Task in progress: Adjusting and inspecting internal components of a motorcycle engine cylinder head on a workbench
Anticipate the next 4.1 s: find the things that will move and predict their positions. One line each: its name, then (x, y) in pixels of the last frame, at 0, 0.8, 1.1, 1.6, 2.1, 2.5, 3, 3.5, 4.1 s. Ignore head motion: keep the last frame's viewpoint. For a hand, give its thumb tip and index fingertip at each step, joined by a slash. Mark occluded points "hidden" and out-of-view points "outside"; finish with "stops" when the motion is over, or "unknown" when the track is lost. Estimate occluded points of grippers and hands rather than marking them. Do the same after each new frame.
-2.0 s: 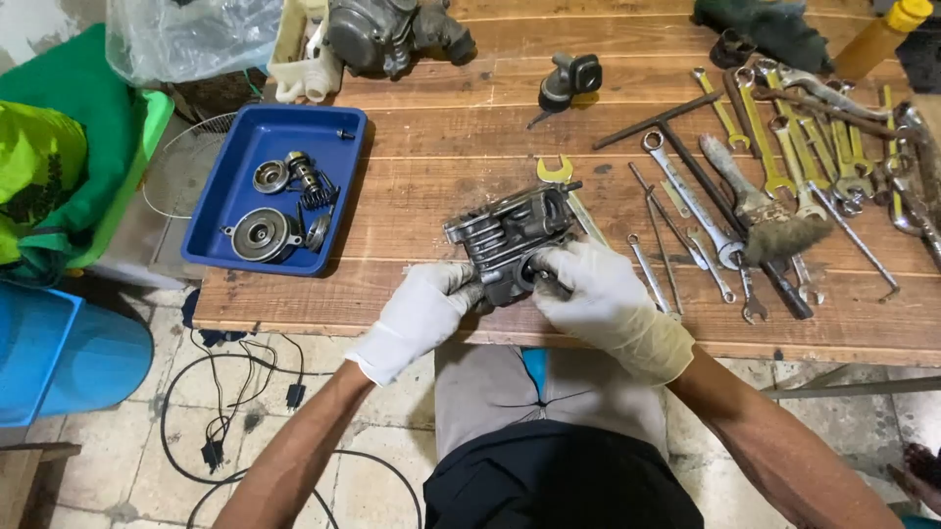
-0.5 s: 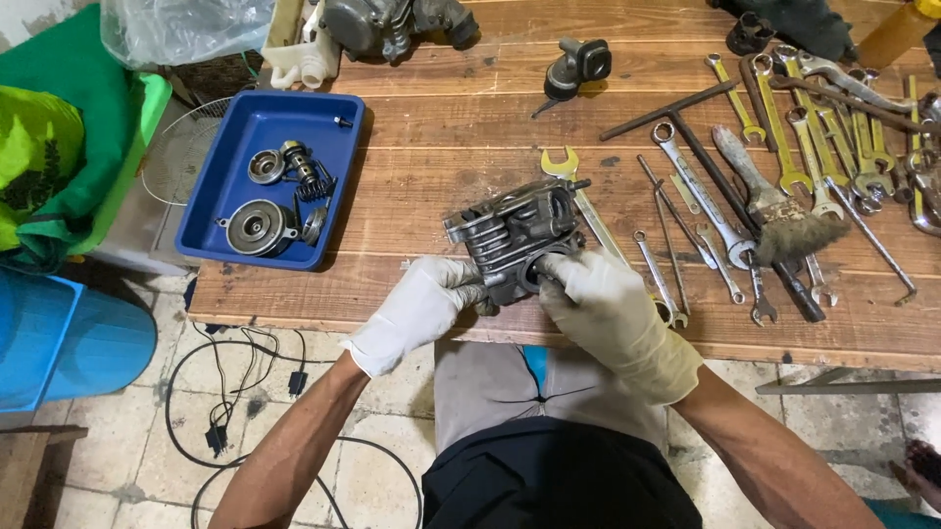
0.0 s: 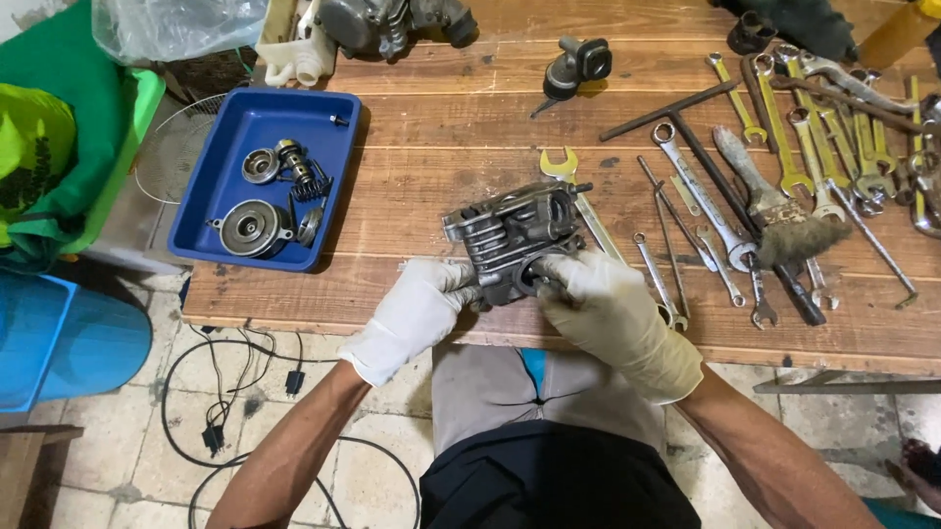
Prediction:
left hand: (488, 291)/(502, 292) (490, 299)/(501, 297) (496, 302)/(506, 297) (499, 306)/(511, 299) (498, 298)/(509, 300) (481, 318)/(490, 312) (485, 315)/(493, 312) (487, 308)/(487, 325) (486, 314)/(500, 310)
right hand: (542, 284)/(545, 275) (544, 291)/(548, 267) (552, 287)/(553, 267) (554, 281)/(558, 264) (549, 281)/(555, 263) (555, 293)/(550, 256) (555, 296)/(552, 257) (559, 286)/(570, 251) (542, 302)/(547, 269)

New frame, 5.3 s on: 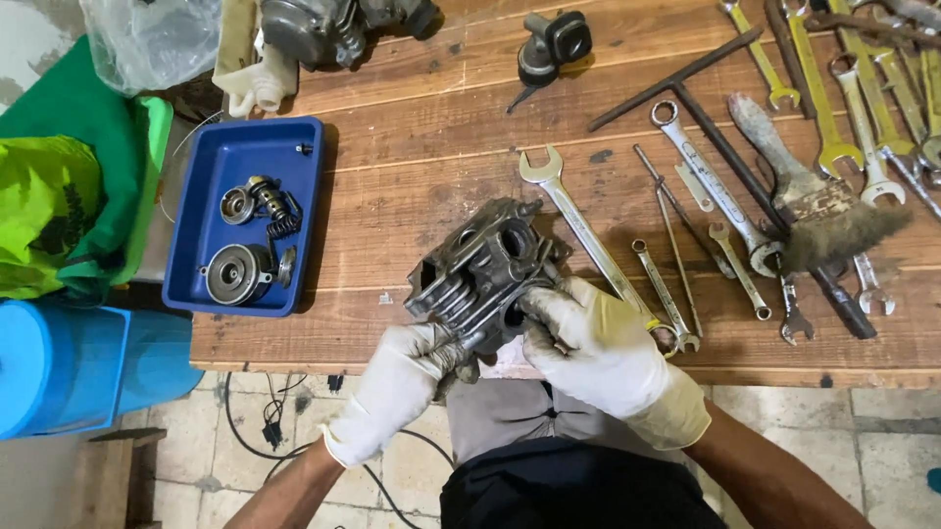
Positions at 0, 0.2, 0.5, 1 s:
finned metal cylinder head: (487, 279) (493, 286) (498, 282) (527, 275)
long steel bolt: hidden hidden (468, 414) (491, 386)
left hand: (475, 342)/(479, 366) (489, 345)/(502, 370) (505, 356)/(517, 343) (544, 315)/(604, 225)
right hand: (530, 336)/(530, 284) (542, 337)/(540, 287) (555, 313)/(566, 276) (561, 300)/(555, 273)

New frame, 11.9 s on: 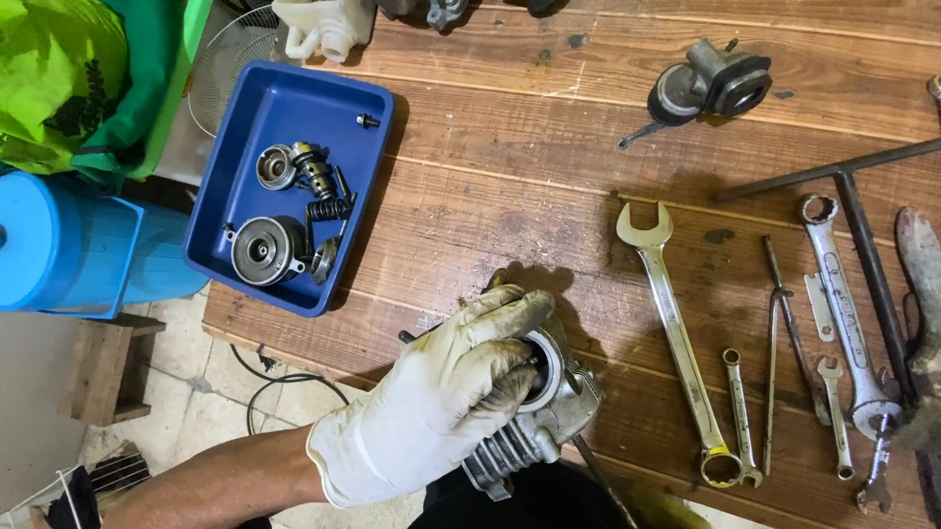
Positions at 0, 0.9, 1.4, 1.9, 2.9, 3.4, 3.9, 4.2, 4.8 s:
finned metal cylinder head: (526, 400) (531, 401) (534, 405) (536, 417) (528, 422) (540, 417) (533, 423) stops
long steel bolt: hidden hidden hidden (582, 451) (591, 480) (591, 480) (591, 480) (583, 465) (584, 468)
left hand: (526, 384)/(530, 359) (528, 384)/(533, 366) (533, 382)/(533, 361) (531, 384)/(528, 377) (516, 384)/(511, 392) (516, 383)/(525, 374) (506, 391)/(506, 389) (513, 392)/(521, 376) (518, 394)/(523, 381)

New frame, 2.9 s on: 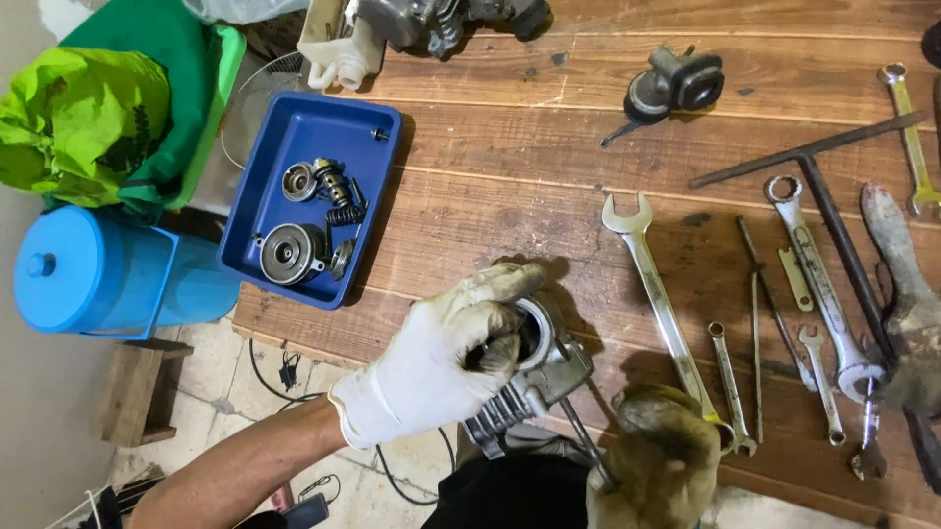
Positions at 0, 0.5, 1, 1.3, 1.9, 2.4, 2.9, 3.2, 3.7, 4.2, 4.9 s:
finned metal cylinder head: (520, 367) (530, 363) (525, 370) (530, 370) (529, 375) (526, 375) (532, 378) (533, 375) (533, 378) (533, 383) (536, 375)
long steel bolt: (584, 436) (584, 436) (584, 436) (583, 432) (583, 433) (584, 435) (585, 436) (588, 433) (589, 432) (628, 375) (628, 375)
left hand: (509, 335)/(504, 342) (508, 335)/(516, 326) (501, 344)/(500, 340) (507, 345)/(514, 330) (512, 346)/(516, 334) (512, 344)/(514, 330) (522, 341)/(515, 342) (520, 338)/(521, 330) (518, 341)/(514, 338) (516, 343)/(514, 334) (535, 333)/(512, 326)
right hand: (678, 461)/(657, 417) (641, 388)/(618, 385) (601, 425)/(595, 370) (603, 492)/(621, 460) (609, 478)/(615, 463) (612, 485)/(606, 459) (608, 492)/(601, 476) (629, 459)/(616, 503) (614, 475)/(625, 463) outside/(713, 435) (682, 381)/(711, 347)

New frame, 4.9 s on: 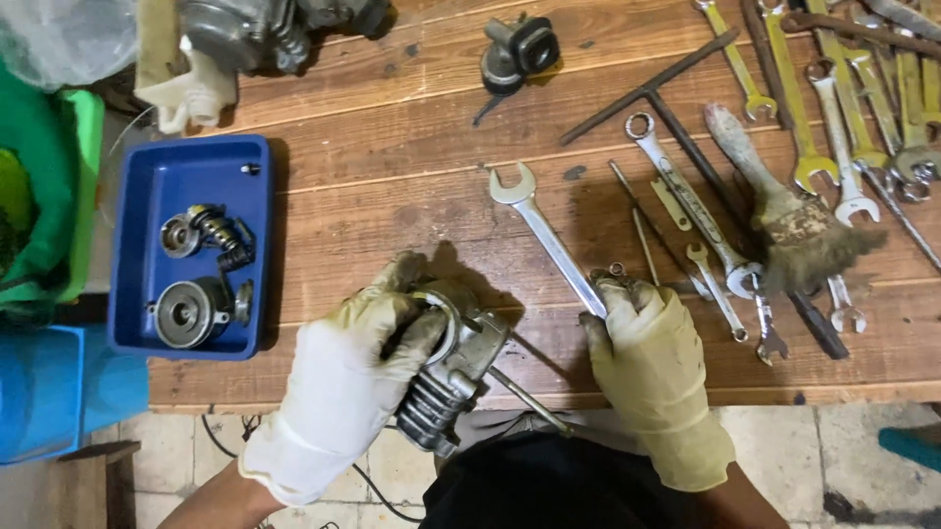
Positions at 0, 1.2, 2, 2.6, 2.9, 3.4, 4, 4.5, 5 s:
finned metal cylinder head: (445, 360) (436, 350) (438, 347) (437, 345) (437, 348) (441, 345) (440, 339) stops
dark T-handle socket wrench: (704, 168) (695, 146) (707, 18) outside (839, 160) (873, 279) (722, 360) (744, 351) (741, 346)
left hand: (434, 321)/(411, 320) (396, 306)/(382, 263) (394, 310)/(379, 272) (391, 310)/(382, 275) (390, 311)/(381, 275) (391, 307)/(380, 278) (385, 303)/(363, 276) stops
right hand: (598, 326)/(613, 287) (734, 179)/(730, 189) (747, 111)/(720, 91) (831, 40)/(799, 34) outside (816, 274)/(809, 212) (712, 417)/(723, 357) (710, 417)/(729, 368) (697, 412)/(717, 352)

